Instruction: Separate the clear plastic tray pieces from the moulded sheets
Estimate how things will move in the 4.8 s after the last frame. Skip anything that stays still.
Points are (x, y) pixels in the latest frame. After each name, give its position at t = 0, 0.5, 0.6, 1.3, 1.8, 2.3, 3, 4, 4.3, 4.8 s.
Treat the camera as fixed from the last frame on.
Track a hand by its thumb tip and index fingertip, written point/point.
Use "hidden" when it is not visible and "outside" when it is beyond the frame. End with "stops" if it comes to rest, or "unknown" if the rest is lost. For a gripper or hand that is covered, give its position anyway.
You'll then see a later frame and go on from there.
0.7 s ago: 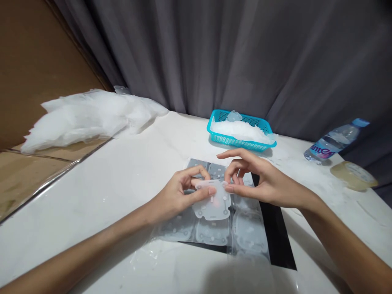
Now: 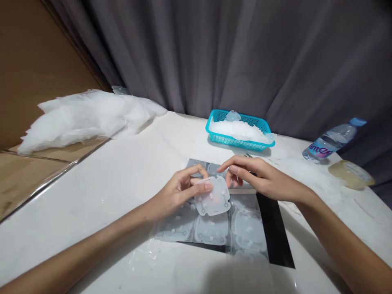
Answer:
small clear plastic tray piece: (213, 197) (211, 193) (211, 192) (213, 194) (216, 194) (250, 118) (229, 117) hidden hidden hidden
white pen-shaped craft knife: (243, 191) (243, 191) (243, 191) (243, 191) (243, 191) (243, 191) (243, 191) (238, 188) (275, 201) (275, 219)
left hand: (216, 185)/(207, 186) (215, 180)/(205, 183) (215, 180)/(206, 183) (218, 186)/(208, 184) (213, 191)/(209, 191) (202, 184)/(197, 189) (200, 184)/(194, 190) (204, 184)/(200, 186) (202, 177)/(201, 171) (194, 171)/(187, 159)
right hand: (230, 170)/(218, 175) (225, 175)/(216, 183) (223, 177)/(216, 183) (223, 179)/(213, 164) (220, 187)/(212, 180) (246, 115)/(245, 115) (228, 116)/(226, 119) (249, 199)/(243, 194) (284, 219)/(275, 218) (280, 233)/(276, 226)

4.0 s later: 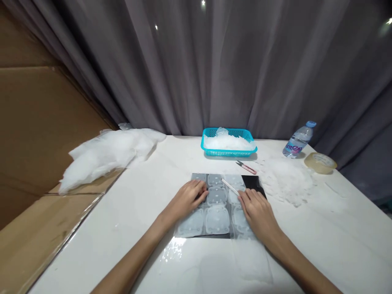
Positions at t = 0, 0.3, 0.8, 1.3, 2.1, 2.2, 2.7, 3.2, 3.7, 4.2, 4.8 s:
translucent moulded plastic sheet: (217, 206) (217, 206) (217, 206) (217, 206) (226, 205) (225, 205) (225, 206) stops
white pen-shaped craft knife: (232, 189) (257, 194) (262, 207) (260, 187) hidden hidden hidden hidden (268, 200) stops
left hand: (208, 192)/(205, 194) (206, 186)/(204, 182) (199, 183)/(192, 175) (197, 183)/(189, 177) (201, 179)/(199, 181) (201, 174)/(198, 175) (198, 154)/(194, 162) (194, 170)/(190, 171) (194, 173)/(187, 166) (222, 211)/(220, 195) (221, 223)/(220, 190)
right hand: (243, 197)/(239, 194) (268, 206)/(264, 207) (268, 217)/(267, 214) (248, 202)/(250, 196) (254, 178)/(256, 181) (255, 178)/(258, 183) (258, 177)/(259, 181) (257, 180)/(258, 183) (253, 169)/(252, 168) (255, 171)/(250, 168) (248, 168)/(248, 167)

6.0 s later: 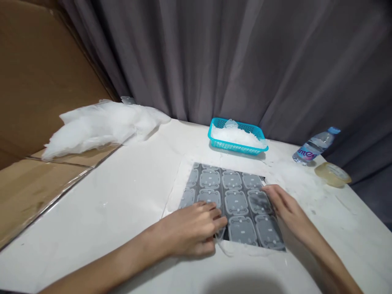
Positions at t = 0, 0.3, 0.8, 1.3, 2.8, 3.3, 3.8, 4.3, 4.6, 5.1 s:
translucent moulded plastic sheet: (223, 204) (225, 201) (225, 196) (226, 198) (226, 197) (226, 198) (226, 196) stops
pink thread snips: (266, 190) (251, 204) (249, 221) (245, 229) (236, 223) (236, 223) (232, 216) (232, 215) (232, 214) (230, 208)
left hand: (211, 236)/(215, 234) (217, 216)/(216, 219) (222, 208)/(220, 214) (215, 225)/(214, 233) (222, 229)/(220, 238) (219, 234)/(223, 239) (220, 232)/(222, 238) (220, 230)/(224, 239) (216, 231)/(224, 237) (213, 230)/(218, 237)
right hand: (268, 190)/(262, 193) (250, 211)/(247, 203) (241, 225)/(240, 218) (241, 235)/(237, 219) (234, 230)/(230, 210) (232, 226)/(230, 204) (231, 215)/(227, 198) (232, 211)/(227, 199) (230, 211)/(226, 197) (232, 207)/(224, 191)

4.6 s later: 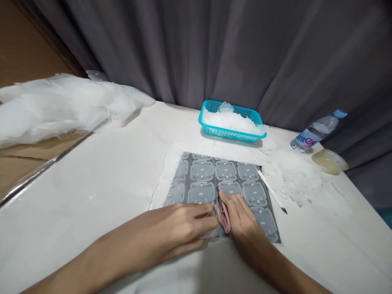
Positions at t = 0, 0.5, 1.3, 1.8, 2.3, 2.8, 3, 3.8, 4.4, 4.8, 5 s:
translucent moulded plastic sheet: (217, 192) (215, 192) (213, 192) (211, 191) (211, 191) (211, 191) (211, 191) (210, 190) stops
pink thread snips: (224, 213) (222, 206) (222, 204) (221, 203) (222, 205) (219, 197) (220, 198) (221, 199) (219, 194) (221, 198) (221, 201)
left hand: (205, 236)/(214, 242) (202, 235)/(207, 242) (199, 239)/(200, 241) (201, 236)/(205, 237) (201, 236)/(209, 235) (197, 241)/(205, 240) (196, 239)/(203, 240) (191, 241)/(184, 245) (185, 246)/(181, 249) (179, 251)/(176, 245) (181, 254)/(181, 248)
right hand: (222, 208)/(217, 193) (224, 203)/(216, 186) (221, 200)/(214, 183) (222, 202)/(213, 183) (219, 202)/(214, 185) (223, 197)/(213, 179) (221, 197)/(213, 180) (217, 195)/(215, 180) (217, 194)/(212, 177) (216, 195)/(213, 182) (217, 198)/(213, 182)

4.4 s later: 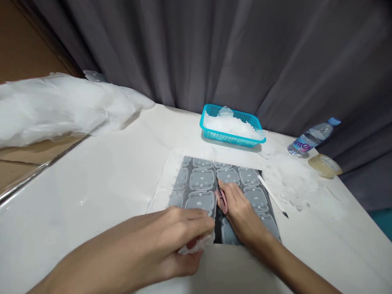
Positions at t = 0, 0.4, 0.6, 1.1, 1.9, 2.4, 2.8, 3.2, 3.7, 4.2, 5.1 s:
translucent moulded plastic sheet: (214, 197) (214, 198) (214, 199) (213, 197) (210, 189) (209, 188) (208, 189) (208, 189) (207, 189) (204, 190) (198, 190)
pink thread snips: (222, 199) (225, 204) (224, 206) (221, 201) (221, 199) (219, 194) (220, 198) (220, 197) (220, 197) (222, 202) (215, 192)
left hand: (191, 255)/(189, 258) (185, 261)/(184, 254) (188, 264)/(189, 258) (203, 243)/(202, 242) (196, 181)/(192, 177) (193, 173)/(191, 174) (191, 166)/(188, 169) (192, 166)/(182, 172) (189, 165)/(179, 171) (186, 169)/(178, 173) (181, 162)/(177, 171)
right hand: (221, 199)/(215, 182) (220, 201)/(216, 187) (221, 203)/(217, 187) (222, 202)/(213, 185) (220, 200)/(212, 183) (217, 195)/(212, 181) (217, 197)/(212, 184) (216, 197)/(211, 184) (217, 198)/(210, 187) (217, 201)/(210, 187) (210, 195)/(205, 185)

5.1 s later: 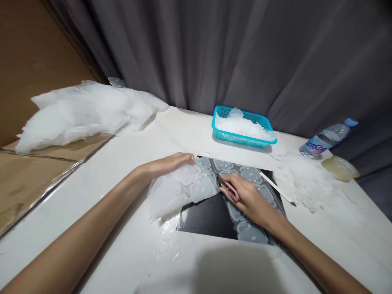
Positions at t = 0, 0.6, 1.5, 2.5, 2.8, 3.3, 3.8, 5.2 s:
translucent moulded plastic sheet: (213, 185) (214, 187) (214, 187) (213, 186) (212, 185) (212, 186) (211, 185) (246, 201)
pink thread snips: (228, 188) (225, 185) (222, 180) (219, 173) (216, 169) (216, 169) (214, 164) (250, 146)
left hand: (196, 159)/(193, 168) (207, 174)/(197, 171) (205, 175)/(192, 167) (203, 174)/(194, 168) (202, 174)/(192, 167) (201, 175)/(193, 168) (201, 174)/(192, 167) (173, 155)/(164, 152)
right hand: (224, 191)/(219, 181) (223, 185)/(216, 173) (219, 180)/(214, 169) (215, 172)/(211, 164) (213, 169)/(209, 162) (213, 169)/(209, 164) (211, 163)/(207, 156) (241, 149)/(239, 145)

